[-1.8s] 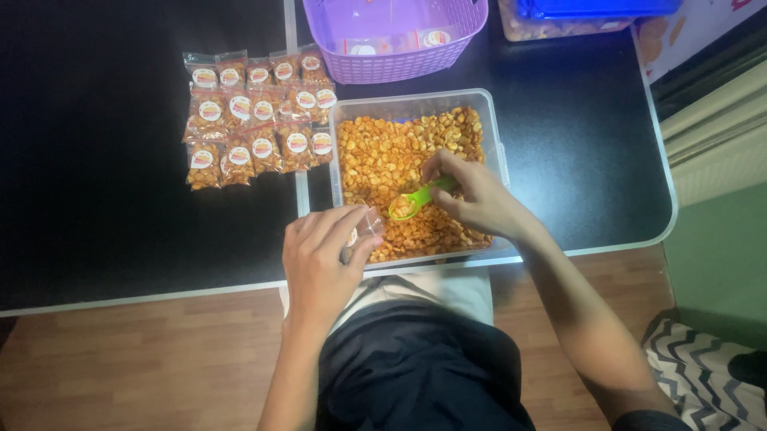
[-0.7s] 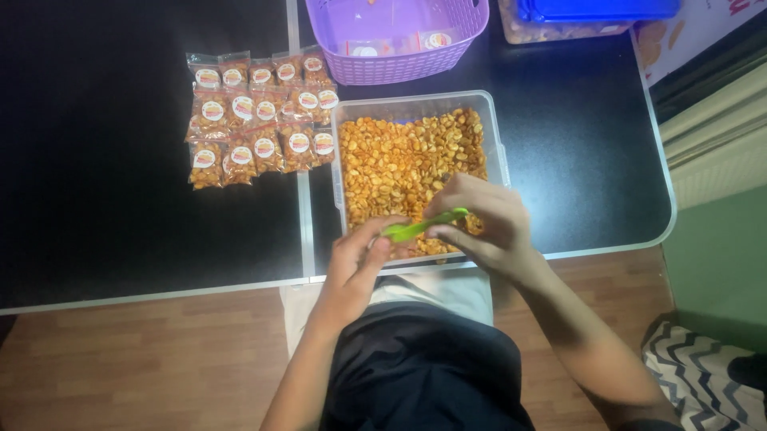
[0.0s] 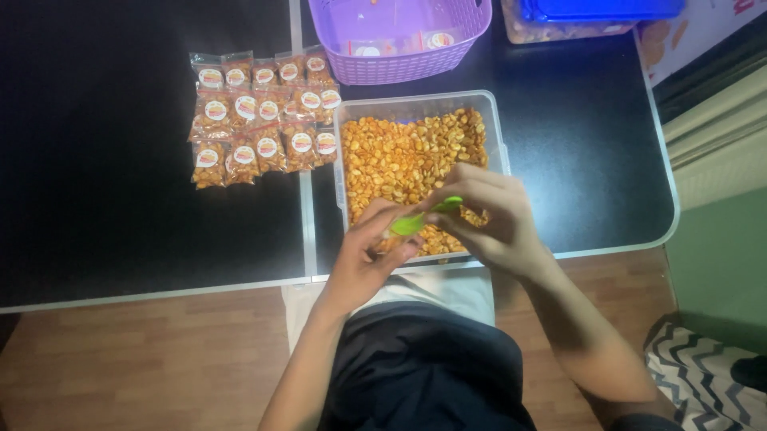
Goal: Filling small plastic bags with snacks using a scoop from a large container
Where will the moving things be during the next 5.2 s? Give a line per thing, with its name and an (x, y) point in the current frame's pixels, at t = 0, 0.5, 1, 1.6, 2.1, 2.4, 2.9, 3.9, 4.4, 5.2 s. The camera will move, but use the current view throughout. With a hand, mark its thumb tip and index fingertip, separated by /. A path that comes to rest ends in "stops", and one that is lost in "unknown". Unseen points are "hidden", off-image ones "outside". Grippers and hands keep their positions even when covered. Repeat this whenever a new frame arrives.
green plastic scoop: (422, 218) (422, 217) (419, 221) (423, 219) (419, 224) (417, 227) (487, 181) (436, 201) (437, 205) (456, 173)
small clear zip bag with round label: (393, 237) (397, 233) (395, 235) (398, 234) (394, 236) (394, 235) (395, 230) (388, 220) (385, 220) (387, 213)
left hand: (425, 251)/(424, 210) (425, 249)/(419, 201) (427, 248)/(415, 209) (425, 246)/(414, 209) (424, 244)/(413, 205) (426, 246)/(413, 207) (424, 237)/(416, 205) (404, 226)/(405, 199) (401, 224)/(400, 197) (390, 218)/(388, 183)
right hand: (422, 213)/(420, 210) (422, 216)/(420, 213) (423, 217)/(417, 219) (429, 219)/(425, 219) (422, 227)/(422, 224) (421, 228)/(418, 230) (507, 161)/(507, 157) (431, 198)/(435, 200) (435, 192)/(435, 195) (460, 154)/(461, 153)

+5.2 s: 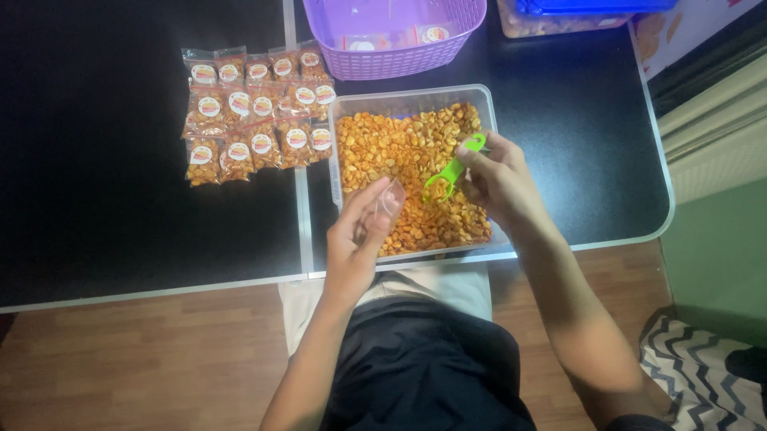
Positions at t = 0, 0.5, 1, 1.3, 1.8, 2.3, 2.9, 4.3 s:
green plastic scoop: (453, 169) (450, 166) (443, 176) (437, 183) (415, 201) (410, 219) (411, 213) (419, 206)
small clear zip bag with round label: (383, 210) (391, 216) (391, 216) (392, 217) (390, 219) (392, 237) (392, 232) (392, 224)
left hand: (386, 215)/(385, 180) (409, 229)/(392, 185) (405, 228)/(391, 189) (407, 229)/(393, 188) (406, 225)/(401, 188) (404, 238)/(413, 200) (417, 253)/(411, 197) (418, 241)/(409, 199)
right hand: (457, 150)/(457, 149) (462, 143)/(461, 141) (455, 159)/(452, 153) (445, 167)/(442, 159) (421, 199)/(412, 201) (419, 208)/(407, 209) (416, 208)/(403, 203) (424, 198)/(410, 201)

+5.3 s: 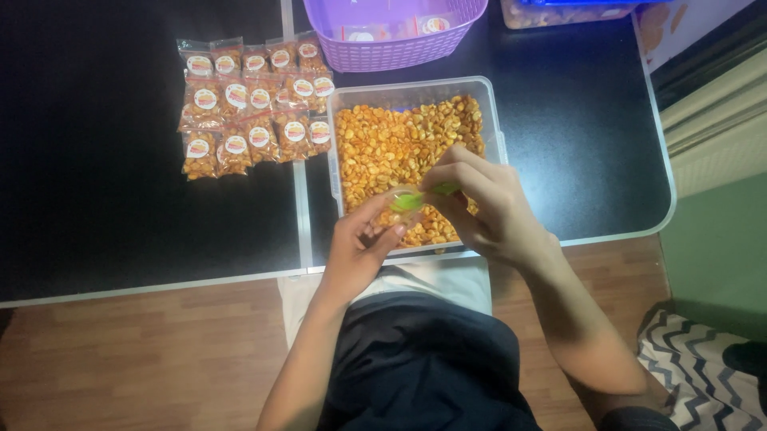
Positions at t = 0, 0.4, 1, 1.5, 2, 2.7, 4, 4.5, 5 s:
green plastic scoop: (422, 198) (436, 195) (441, 163) (428, 175) (422, 188) (422, 206) (428, 193) (449, 169) (443, 164)
small clear zip bag with round label: (393, 215) (389, 220) (370, 217) (365, 208) (370, 200) (377, 204) (382, 202) (392, 202) (399, 202)
left hand: (405, 227)/(405, 190) (405, 228)/(397, 193) (401, 224)/(377, 183) (388, 207)/(384, 189) (395, 196)/(385, 165) (407, 202)/(390, 166) (407, 200)/(387, 164) (411, 200)/(397, 164) (417, 210)/(406, 169)
right hand: (432, 185)/(417, 190) (453, 184)/(443, 190) (447, 154)/(444, 148) (433, 166)/(433, 158) (424, 179)/(419, 171) (418, 202)/(412, 198) (430, 172)/(420, 173) (456, 144)/(449, 146) (459, 146)/(448, 144)

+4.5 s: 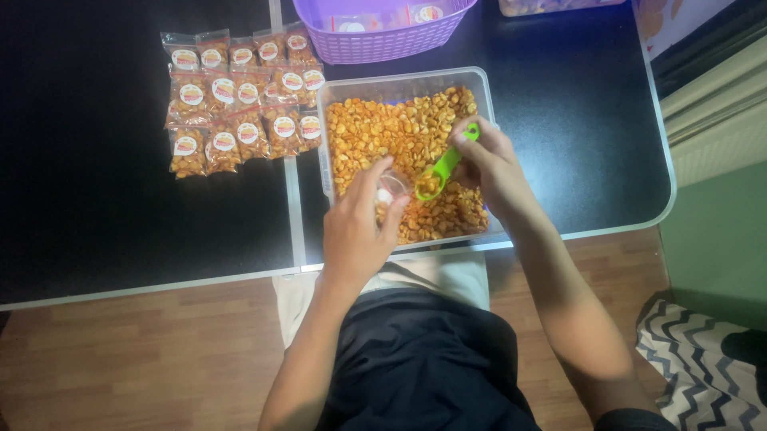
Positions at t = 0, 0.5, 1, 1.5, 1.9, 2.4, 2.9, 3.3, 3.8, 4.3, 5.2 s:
green plastic scoop: (446, 163) (439, 157) (429, 170) (420, 179) (425, 176) (439, 162) (430, 177) (434, 173) (441, 172) (428, 184) (444, 164)
small clear zip bag with round label: (387, 198) (395, 198) (395, 199) (393, 201) (390, 201) (389, 200) (394, 203) (394, 203) (395, 206) (400, 211) (390, 201)
left hand: (407, 196)/(392, 159) (414, 206)/(401, 163) (412, 203)/(399, 159) (409, 203)/(397, 157) (409, 203)/(396, 156) (413, 208)/(392, 177) (416, 212)/(400, 180) (414, 215)/(399, 178) (415, 215)/(402, 182) (420, 231)/(409, 182) (406, 215)/(404, 164)
right hand: (452, 136)/(445, 139) (456, 139)/(444, 137) (434, 162)/(424, 158) (433, 174)/(421, 177) (442, 177)/(431, 178) (476, 145)/(454, 147) (464, 158)/(436, 165) (472, 157)/(443, 162) (477, 147)/(448, 154) (456, 160)/(430, 169) (485, 142)/(456, 147)

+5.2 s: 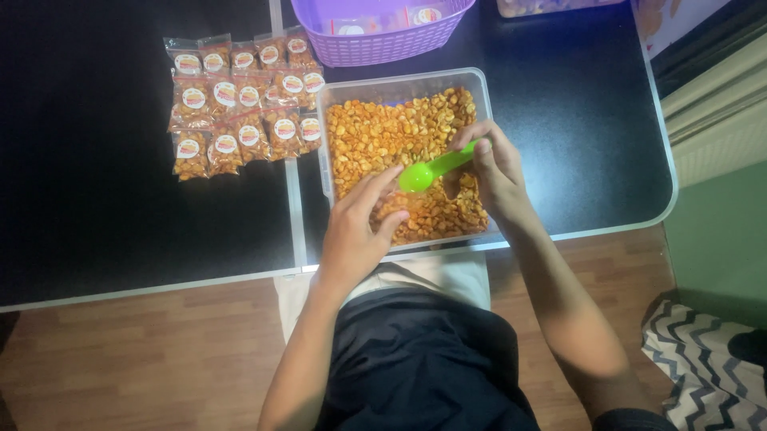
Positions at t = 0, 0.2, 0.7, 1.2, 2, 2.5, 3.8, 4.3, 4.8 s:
green plastic scoop: (442, 164) (446, 163) (429, 177) (447, 167) (432, 177) (431, 176) (422, 189) (453, 158) (440, 159)
left hand: (405, 216)/(402, 164) (406, 211)/(400, 166) (392, 206)/(406, 169) (400, 212)/(407, 161) (401, 217)/(405, 168) (409, 216)/(404, 167) (411, 224)/(413, 183) (419, 212)/(395, 200) (410, 204)/(393, 177)
right hand: (482, 142)/(454, 147) (492, 139)/(463, 145) (435, 186)/(429, 171) (463, 154)/(445, 158) (445, 174)/(428, 167) (443, 176)/(428, 169) (441, 179)/(422, 185) (469, 163)/(459, 148) (444, 142)/(433, 150)

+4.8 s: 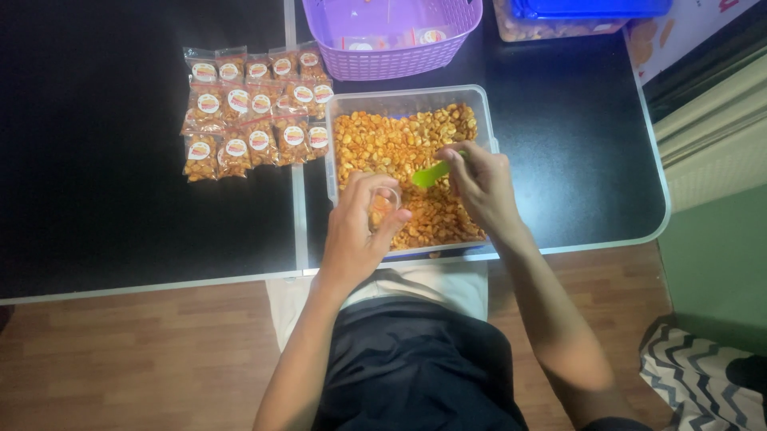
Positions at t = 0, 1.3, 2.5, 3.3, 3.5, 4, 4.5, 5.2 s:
green plastic scoop: (441, 169) (429, 195) (435, 184) (450, 158) (443, 165) (422, 188) (437, 175) (453, 181)
right hand: (446, 152)/(435, 160) (426, 182)/(419, 194) (437, 160)/(428, 176) (477, 136)/(458, 137) (470, 140)/(447, 142) (439, 188)/(422, 190) (469, 167)/(449, 169) (485, 161)/(467, 171)

